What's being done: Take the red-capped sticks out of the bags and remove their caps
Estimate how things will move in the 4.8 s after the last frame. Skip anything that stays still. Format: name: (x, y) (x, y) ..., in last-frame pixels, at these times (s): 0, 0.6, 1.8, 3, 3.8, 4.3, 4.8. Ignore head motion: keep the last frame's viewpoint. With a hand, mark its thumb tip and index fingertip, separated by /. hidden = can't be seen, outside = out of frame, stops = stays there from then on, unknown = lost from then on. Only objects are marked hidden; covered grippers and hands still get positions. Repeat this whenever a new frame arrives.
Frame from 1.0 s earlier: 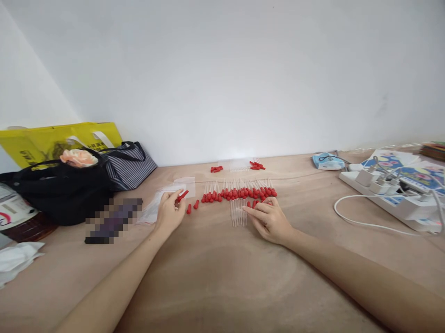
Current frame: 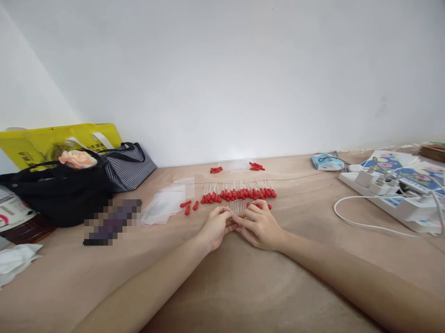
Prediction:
left hand: (233, 211)/(229, 212) (229, 207)/(225, 205) (214, 196)/(211, 197) (233, 218)/(230, 214) (221, 211)/(223, 212) (222, 214)/(225, 214) (223, 209)/(225, 213)
right hand: (240, 228)/(231, 220) (245, 228)/(246, 220) (247, 228)/(247, 223) (248, 221)/(245, 220) (247, 221)/(244, 220) (247, 221)/(244, 220) (244, 222)/(241, 221)

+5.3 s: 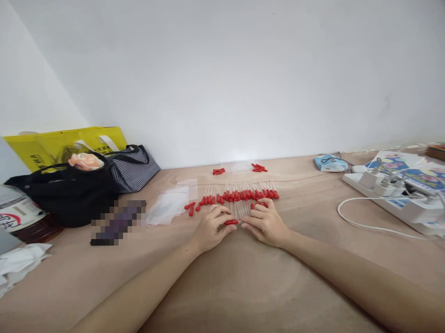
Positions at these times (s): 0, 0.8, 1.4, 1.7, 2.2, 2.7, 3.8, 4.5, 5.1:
red rubber cap: (231, 222) (211, 216) (175, 205) (177, 206) (182, 206) stops
clear glass stick: (241, 222) (248, 214) (244, 208) (231, 213) stops
clear glass stick: hidden hidden hidden hidden (205, 191) (205, 191) (205, 191) (204, 190) (212, 185)
left hand: (235, 226)/(236, 221) (208, 217)/(213, 213) (186, 203)/(182, 204) (199, 210)/(198, 210) (230, 233)/(223, 221) (232, 235)/(231, 210) (204, 207)/(204, 200) (201, 204)/(200, 201) (202, 204)/(202, 204)
right hand: (243, 225)/(241, 223) (252, 217)/(249, 216) (248, 211)/(246, 213) (235, 210)/(234, 211) (225, 226)/(228, 213) (240, 211)/(239, 208) (258, 210)/(255, 211) (258, 211)/(255, 212) (259, 211)/(254, 204)

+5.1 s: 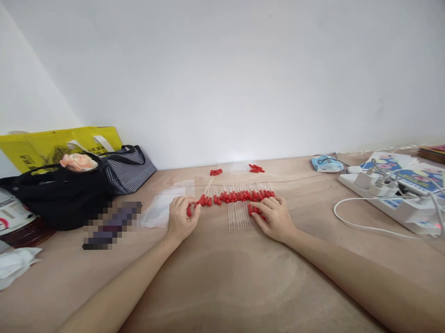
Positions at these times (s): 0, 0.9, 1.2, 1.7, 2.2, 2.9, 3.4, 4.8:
red rubber cap: (200, 201) (229, 228) (229, 230) (207, 222) (181, 199) (183, 203) stops
clear glass stick: (209, 187) (238, 228) (238, 229) (246, 222) (238, 209) (231, 213) (227, 216) hidden
left hand: (199, 206)/(198, 205) (232, 230)/(233, 229) (230, 231)/(230, 233) (208, 223)/(213, 222) (182, 200)/(180, 195) (220, 228)/(222, 221) (223, 229)/(225, 223) (232, 221)/(234, 232)
right hand: (256, 213)/(251, 206) (241, 229)/(239, 229) (242, 230)/(240, 231) (250, 225)/(247, 224) (242, 212)/(239, 213) (217, 233)/(222, 218) (253, 207)/(252, 208) (241, 231)/(236, 233)

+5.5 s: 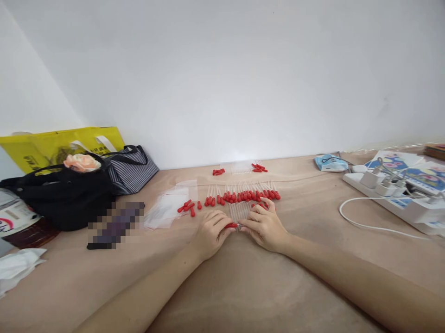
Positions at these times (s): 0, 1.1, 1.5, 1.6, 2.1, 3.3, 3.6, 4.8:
red rubber cap: (232, 225) (196, 205) (190, 202) (191, 202) (192, 205) hidden hidden hidden
clear glass stick: (241, 226) (243, 216) (230, 211) (227, 212) hidden (229, 217) (229, 217) hidden
red rubber cap: hidden hidden hidden hidden (219, 200) (219, 200) (221, 200) (230, 224)
left hand: (234, 228)/(235, 224) (195, 210)/(200, 202) (195, 201)/(193, 202) (198, 202)/(196, 203) (218, 222)/(222, 222) (222, 203)/(223, 200) (223, 201)/(225, 200) (231, 229)/(235, 222)
right hand: (242, 228)/(239, 224) (250, 220)/(243, 216) (233, 211)/(230, 211) (230, 213)/(227, 213) (220, 228)/(224, 217) (255, 216)/(253, 220) (255, 217)/(253, 220) (244, 227)/(241, 225)

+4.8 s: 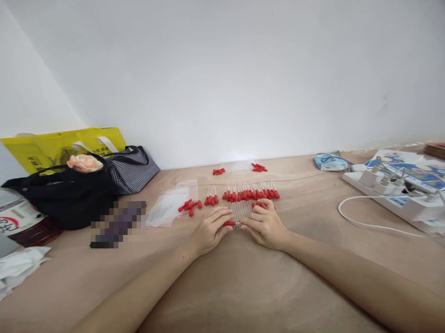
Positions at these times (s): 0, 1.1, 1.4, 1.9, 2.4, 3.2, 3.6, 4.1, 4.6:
red rubber cap: (229, 223) (222, 210) (216, 208) (214, 210) (220, 211) (196, 198) (189, 193) hidden hidden
clear glass stick: (240, 224) (238, 216) (230, 212) (227, 216) stops
red rubber cap: (207, 201) (207, 201) (207, 201) (207, 201) (207, 201) (207, 201) (207, 201) (209, 199) (215, 217)
clear glass stick: (209, 191) (209, 191) (209, 191) (209, 191) (209, 191) (209, 191) (209, 191) (211, 189) (227, 211)
left hand: (231, 228)/(235, 221) (223, 218)/(224, 213) (219, 215)/(221, 214) (224, 216)/(215, 219) (231, 229)/(227, 212) (200, 199)/(202, 198) (197, 195)/(191, 197) (213, 198)/(206, 202) (208, 217)/(208, 220)
right hand: (244, 226)/(241, 224) (247, 220)/(241, 219) (232, 220)/(230, 221) (223, 235)/(226, 215) (260, 222)/(260, 216) (259, 220)/(258, 218) (259, 219)/(258, 217) (258, 219)/(258, 218) (253, 223)/(249, 205)

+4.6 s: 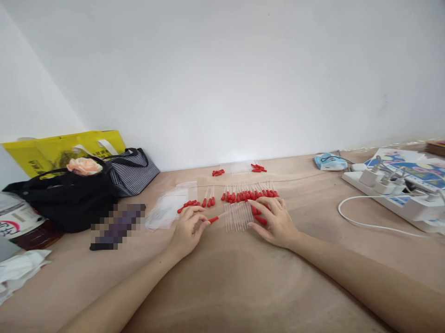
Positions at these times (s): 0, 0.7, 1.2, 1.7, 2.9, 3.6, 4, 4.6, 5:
red rubber cap: (213, 219) (231, 227) (229, 232) (177, 197) (181, 205) stops
clear glass stick: (225, 213) (240, 227) (239, 231) (240, 214) (224, 219) (224, 219) (224, 219) hidden hidden
red-capped glass stick: (210, 199) (210, 199) (210, 199) (210, 199) (210, 199) (210, 200) (215, 203) (235, 226) (235, 232)
left hand: (207, 219)/(207, 222) (234, 230)/(237, 229) (233, 233)/(229, 237) (179, 200)/(181, 193) (218, 225)/(220, 224) (210, 206)/(208, 205) (209, 213)/(210, 211) (229, 233)/(234, 224) (229, 234)/(231, 235)
right hand: (252, 225)/(248, 206) (242, 228)/(239, 228) (243, 232)/(242, 233) (249, 219)/(241, 216) (235, 228)/(236, 224) (260, 223)/(259, 226) (260, 222)/(255, 217) (243, 227)/(240, 226) (244, 233)/(245, 234)

